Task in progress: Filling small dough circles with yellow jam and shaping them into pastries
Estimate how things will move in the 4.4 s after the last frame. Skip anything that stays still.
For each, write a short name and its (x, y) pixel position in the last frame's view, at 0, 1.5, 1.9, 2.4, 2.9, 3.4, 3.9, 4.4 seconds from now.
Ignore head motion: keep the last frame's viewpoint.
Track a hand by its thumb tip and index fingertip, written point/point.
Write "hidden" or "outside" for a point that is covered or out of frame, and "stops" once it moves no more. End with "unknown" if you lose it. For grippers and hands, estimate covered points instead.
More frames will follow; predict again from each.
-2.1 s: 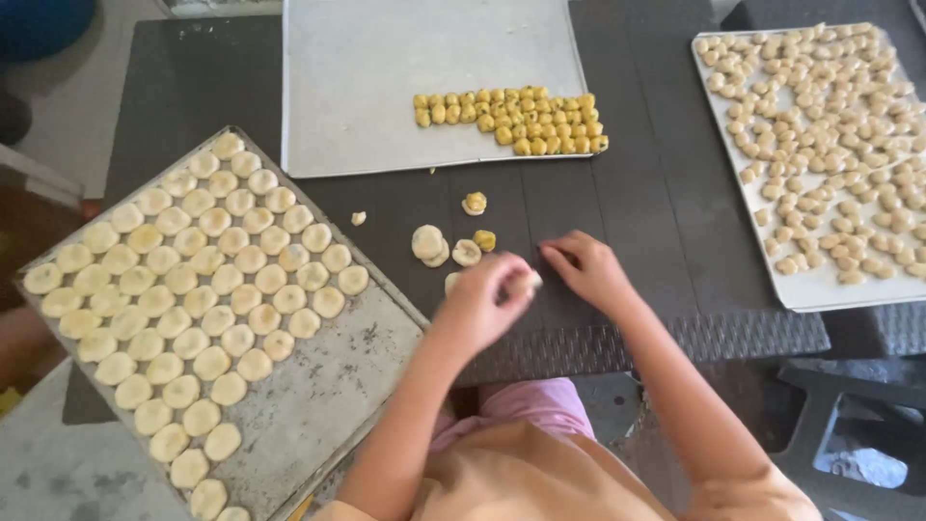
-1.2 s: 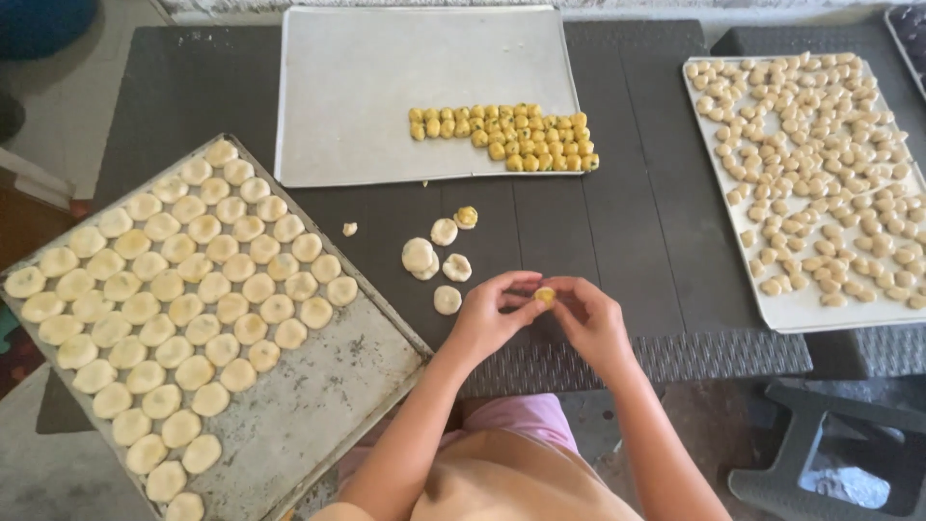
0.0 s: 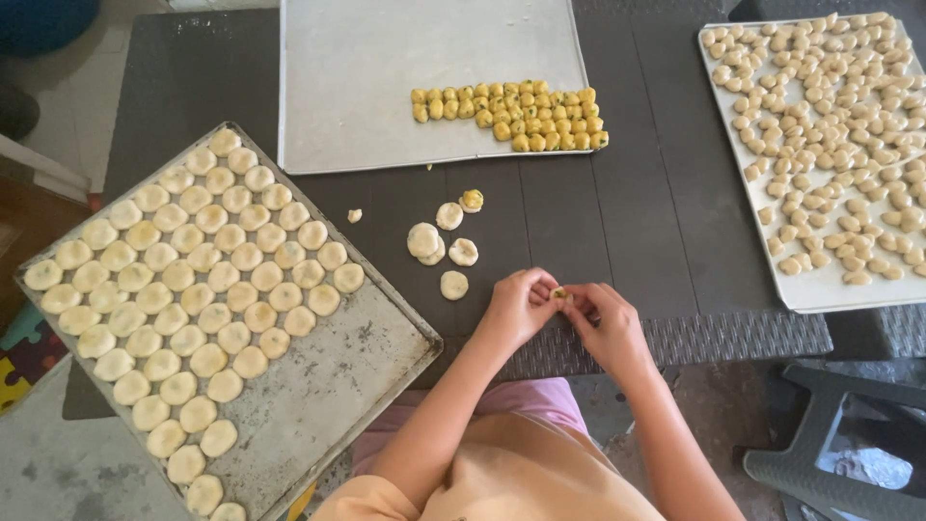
dough circle with yellow filling: (560, 295) (558, 295) (562, 299) (563, 298) (565, 298) (487, 268) (404, 236) (404, 236)
dough circle with yellow filling: (472, 200) (472, 200) (472, 200) (472, 200) (472, 200) (469, 200) (523, 262) (562, 277)
left hand: (560, 301)/(558, 288) (554, 299)/(554, 290) (565, 312)/(564, 288) (570, 313)/(565, 289) (556, 295)/(556, 277) (474, 279)/(469, 258) (522, 272)/(522, 251) (561, 282)/(557, 271)
right hand: (565, 309)/(565, 291) (562, 302)/(561, 296) (565, 293)/(586, 309) (566, 301)/(588, 320) (610, 252)/(607, 269) (477, 189)/(477, 183) (524, 276)/(523, 244) (559, 285)/(560, 267)

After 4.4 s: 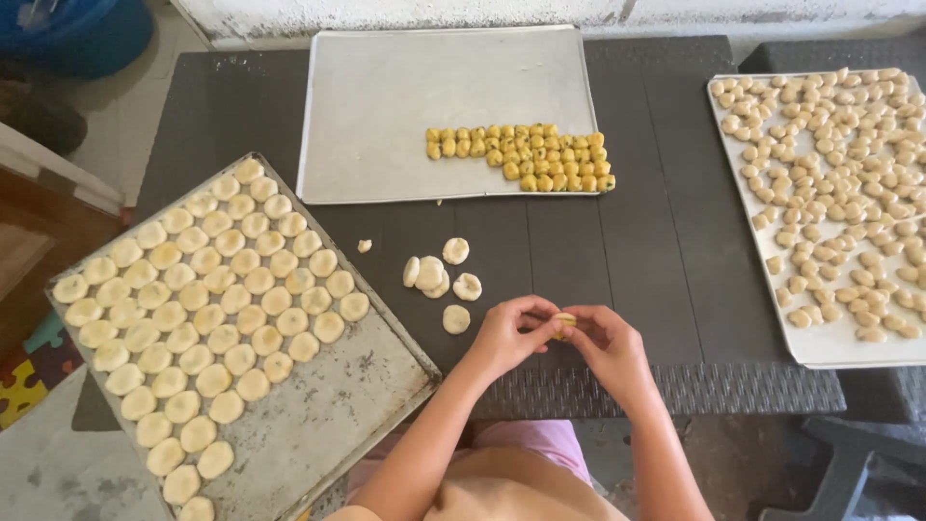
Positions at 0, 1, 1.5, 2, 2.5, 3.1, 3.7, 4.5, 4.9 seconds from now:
dough circle with yellow filling: (563, 323) (563, 325) (563, 322) (564, 320) (563, 319) (559, 314) (561, 322) (325, 404) (185, 452)
pale pastry disc: (467, 287) (467, 287) (467, 287) (467, 287) (467, 287) (467, 287) (467, 287) (463, 290) (408, 309)
left hand: (563, 325)/(560, 314) (558, 326)/(557, 307) (561, 334)/(561, 307) (566, 329)/(565, 307) (561, 326)/(564, 296) (560, 339)/(558, 291) (560, 308)/(557, 292) (344, 440)/(345, 410) (169, 470)/(176, 433)
right hand: (561, 329)/(563, 311) (573, 333)/(573, 332) (573, 336)/(571, 325) (568, 335)/(568, 313) (572, 324)/(566, 313) (572, 313)/(588, 329) (563, 319)/(587, 331) (472, 283)/(476, 269) (433, 297)/(427, 293)

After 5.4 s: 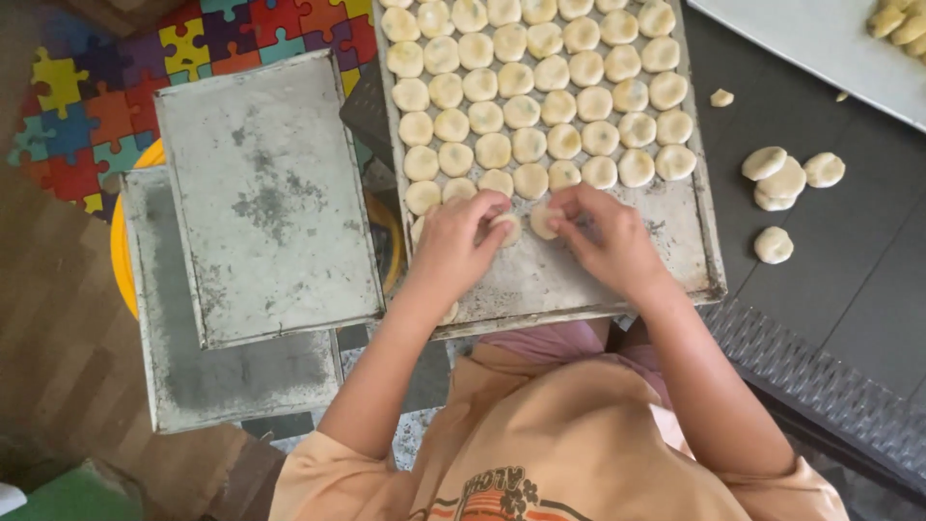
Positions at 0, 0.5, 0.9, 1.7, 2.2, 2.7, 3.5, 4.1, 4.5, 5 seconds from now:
dough circle with yellow filling: (764, 162) (764, 162) (764, 162) (764, 172) (575, 179) (569, 213) stops
pale pastry disc: (783, 178) (783, 178) (783, 178) (783, 178) (788, 192) (609, 213) (586, 211) stops
left hand: (513, 229)/(512, 206) (508, 236)/(499, 202) (527, 280)/(517, 216) (760, 164)/(774, 159) (575, 184)/(585, 158) (564, 234)/(570, 196) (578, 245)/(581, 174) (603, 240)/(614, 164) (678, 215)/(663, 154) (784, 175)/(783, 161)
right hand: (545, 223)/(549, 210) (534, 235)/(541, 198) (517, 284)/(521, 211) (792, 195)/(821, 155) (776, 196)/(802, 197) (610, 236)/(614, 198) (594, 225)/(593, 170) (759, 190)/(747, 134) (863, 240)/(856, 226) (765, 265)/(790, 249)

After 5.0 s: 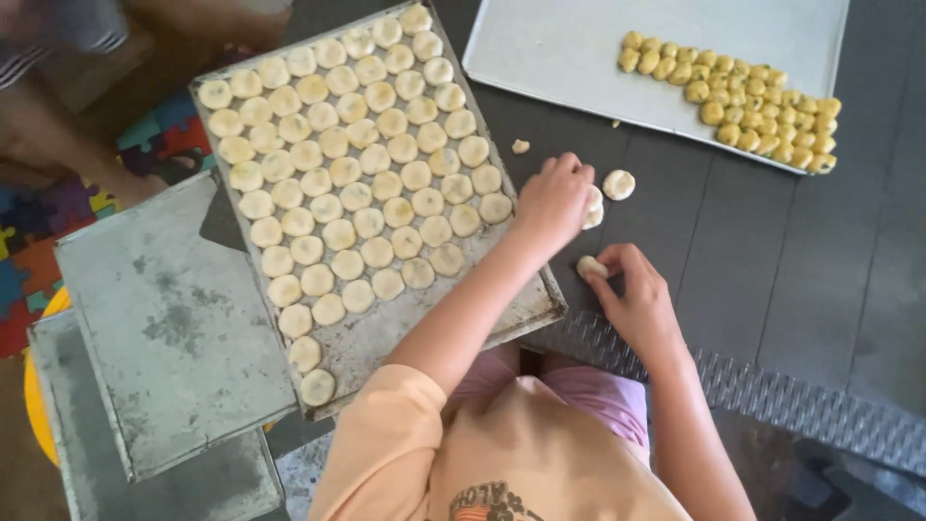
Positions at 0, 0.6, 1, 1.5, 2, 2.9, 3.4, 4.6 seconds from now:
pale pastry disc: (592, 269) (507, 238) hidden hidden hidden (506, 239) stops
pale pastry disc: (592, 198) (457, 224) (454, 236) (440, 226) (473, 264) (477, 248) hidden (475, 255)
pale pastry disc: (592, 217) (467, 244) (463, 242) (457, 241) (487, 266) (555, 251) (577, 235) (590, 241)
left hand: (589, 197)/(584, 185) (477, 251)/(468, 220) (456, 234)/(456, 209) (436, 223)/(436, 193) (459, 252)/(476, 230) (475, 266)/(481, 233) (481, 280)/(486, 236) (590, 239)/(592, 200)
right hand: (586, 278)/(599, 260) (504, 240)/(503, 225) (481, 246)/(478, 230) (474, 250)/(471, 233) (495, 249)/(484, 251) (556, 251)/(554, 238) (506, 274)/(510, 220) (624, 182)/(629, 155)

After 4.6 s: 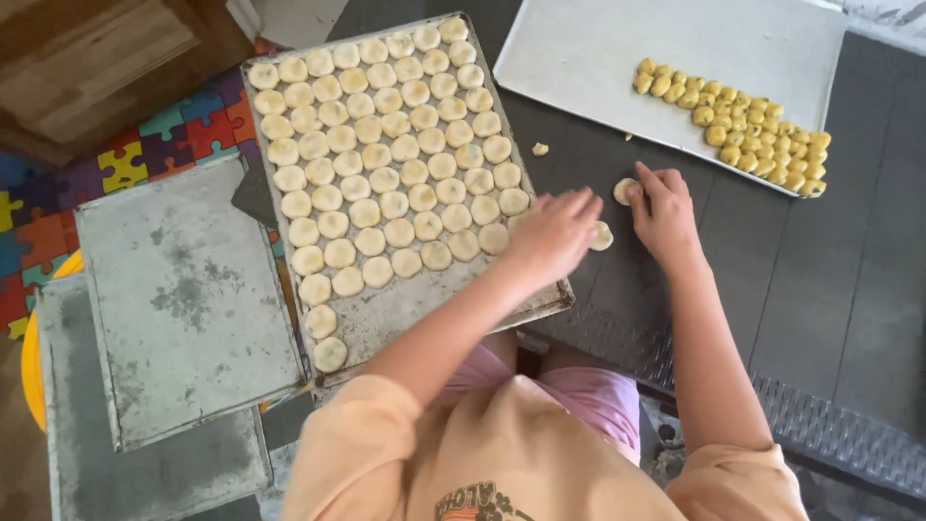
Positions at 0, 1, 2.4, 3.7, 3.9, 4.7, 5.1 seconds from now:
pale pastry disc: (627, 191) (392, 297) hidden (378, 314) stops
pale pastry disc: (599, 236) (328, 316) hidden (346, 321) stops
left hand: (599, 235)/(603, 200) (317, 305)/(334, 292) (374, 366)/(349, 309) (621, 290)/(632, 263) (643, 321)/(657, 293) (645, 375)/(663, 350) (630, 361)/(650, 349)
right hand: (631, 188)/(638, 164) (399, 316)/(396, 290) (376, 350)/(353, 309) outside outside outside outside

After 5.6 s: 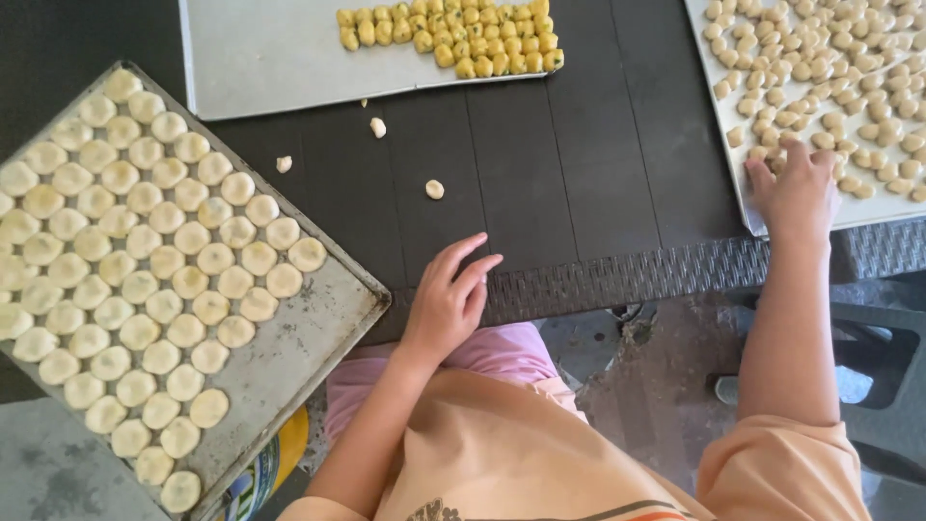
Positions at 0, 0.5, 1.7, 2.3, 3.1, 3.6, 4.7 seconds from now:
bunch of dough lumps: hidden hidden (753, 140) (497, 167) (462, 177) stops
bunch of dough lumps: hidden hidden (742, 103) (466, 130) (429, 180) stops
bunch of dough lumps: hidden hidden hidden hidden (809, 166) (820, 160) (463, 217)
left hand: (478, 276)/(496, 259) (717, 149)/(732, 133) (744, 143)/(755, 121) (501, 117)/(500, 98) (795, 186)/(827, 153) (797, 173)/(830, 150) (436, 213)/(442, 192)
right hand: (754, 161)/(784, 145) (734, 145)/(775, 132) (753, 140)/(764, 127) (541, 183)/(529, 167) (800, 183)/(840, 143) (818, 171)/(834, 153) (495, 199)/(492, 177)

